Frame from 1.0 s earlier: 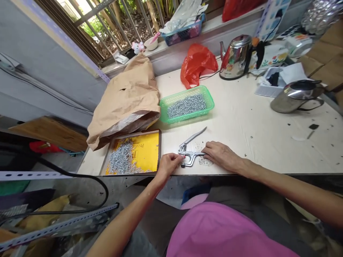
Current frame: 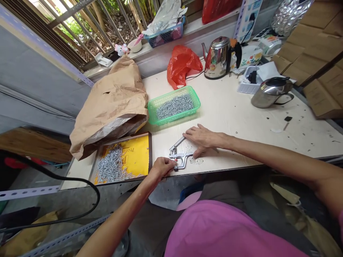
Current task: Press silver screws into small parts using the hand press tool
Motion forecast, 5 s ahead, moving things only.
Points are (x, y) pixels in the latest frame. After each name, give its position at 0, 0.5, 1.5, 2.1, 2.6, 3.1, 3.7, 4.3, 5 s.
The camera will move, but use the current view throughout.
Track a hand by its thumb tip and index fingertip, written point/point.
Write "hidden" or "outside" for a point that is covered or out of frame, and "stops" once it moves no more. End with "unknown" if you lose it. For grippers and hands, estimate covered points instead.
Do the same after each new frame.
silver metal hand press pliers: (183, 154) (186, 152) (179, 155) (178, 145) (177, 161) (180, 156) (181, 158) (182, 158) (190, 154)
left hand: (179, 162)/(175, 169) (186, 158)/(184, 149) (196, 163)/(199, 154) (180, 179)/(182, 177) (123, 157)/(126, 160) (172, 162)/(171, 166) (177, 166)/(170, 172) (174, 166)/(171, 171) (188, 159)/(188, 155)
right hand: (193, 157)/(185, 138) (193, 155)/(183, 141) (191, 136)/(193, 136) (166, 168)/(169, 168) (172, 126)/(171, 124) (193, 157)/(194, 159) (191, 162)/(185, 147) (191, 161)/(182, 145) (193, 157)/(195, 157)

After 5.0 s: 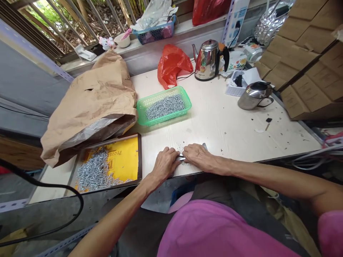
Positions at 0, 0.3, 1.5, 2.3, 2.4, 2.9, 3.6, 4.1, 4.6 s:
silver metal hand press pliers: (181, 156) (181, 153) (164, 171) (169, 164) (169, 163) (172, 159) (173, 159) (173, 159) (178, 154)
left hand: (179, 161)/(179, 157) (179, 158)/(178, 154) (111, 172)/(114, 171) (133, 165)/(134, 165) (150, 166)/(149, 168) (168, 165)/(163, 170) (169, 167)/(164, 173) (169, 167)/(165, 173) (178, 160)/(177, 144)
right hand: (185, 159)/(186, 159) (184, 156)/(185, 153) (145, 127)/(145, 127) (182, 161)/(184, 164) (184, 161)/(184, 163) (184, 157)/(184, 160) (181, 159)/(180, 156) (179, 161)/(175, 143) (183, 161)/(179, 147)

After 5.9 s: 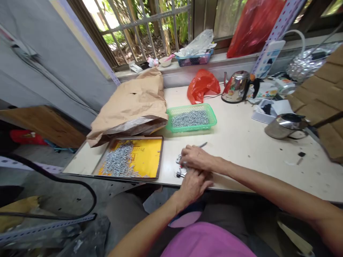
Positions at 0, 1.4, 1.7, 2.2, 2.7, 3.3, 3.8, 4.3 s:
left hand: (212, 183)/(211, 171) (155, 157)/(152, 158) (153, 162)/(149, 164) (152, 164)/(150, 164) (182, 169)/(177, 171) (186, 170)/(178, 171) (184, 172)/(177, 174) (184, 173)/(177, 175)
right hand: (185, 164)/(184, 164) (155, 154)/(156, 153) (150, 159)/(149, 161) (159, 155)/(155, 152) (204, 169)/(202, 170) stops

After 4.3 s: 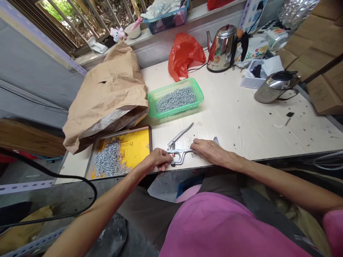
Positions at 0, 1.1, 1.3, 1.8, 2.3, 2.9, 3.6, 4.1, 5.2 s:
silver metal hand press pliers: (181, 151) (182, 151) (182, 152) (185, 149) (186, 144) (176, 151) (176, 157) (176, 154) (180, 150)
left hand: (176, 160)/(169, 163) (177, 162)/(171, 167) (177, 162)/(170, 167) (187, 153)/(185, 139) (187, 144)/(185, 145) (197, 158)/(197, 149) (146, 152)/(148, 151) (144, 149)/(147, 150) (176, 158)/(171, 162)
right hand: (194, 150)/(195, 153) (192, 156)/(182, 134) (189, 155)/(182, 136) (190, 153)/(187, 139) (189, 143)/(191, 142) (184, 128)/(186, 129) (158, 133)/(158, 134) (181, 149)/(181, 148) (188, 150)/(188, 153)

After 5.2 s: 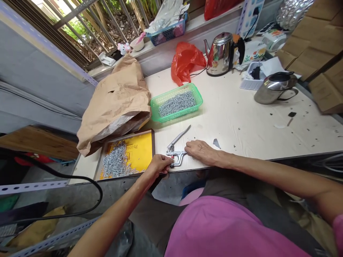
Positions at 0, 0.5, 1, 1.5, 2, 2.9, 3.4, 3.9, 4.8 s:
silver metal hand press pliers: (181, 152) (180, 153) (179, 153) (185, 149) (185, 148) (174, 159) (178, 159) (179, 157) (180, 156)
left hand: (177, 159)/(173, 164) (177, 159)/(172, 164) (174, 158)/(171, 157) (185, 155)/(184, 145) (185, 152)/(184, 144) (164, 175)/(167, 172) (128, 168)/(131, 170) (167, 160)/(169, 163) (176, 163)/(172, 169)
right hand: (189, 152)/(189, 155) (187, 156)/(180, 137) (186, 154)/(179, 143) (192, 153)/(190, 146) (189, 149)/(190, 145) (172, 166)/(175, 167) (170, 112)/(168, 107) (188, 157)/(188, 158) (188, 158)/(182, 141)

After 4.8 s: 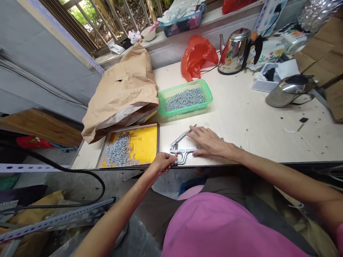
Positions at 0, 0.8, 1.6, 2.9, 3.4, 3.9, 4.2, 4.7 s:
silver metal hand press pliers: (184, 151) (184, 151) (192, 147) (179, 158) stops
left hand: (180, 158)/(175, 163) (176, 156)/(174, 162) (193, 150)/(191, 148) (132, 159)/(133, 161) (146, 151)/(146, 152) (144, 155)/(142, 155) (145, 159)/(143, 160) (161, 158)/(159, 157)
right hand: (193, 154)/(187, 137) (195, 152)/(194, 142) (196, 148)/(198, 149) (170, 114)/(169, 115) (143, 149)/(144, 148) (139, 151)/(141, 153) (141, 156)/(142, 157) (169, 152)/(169, 151)

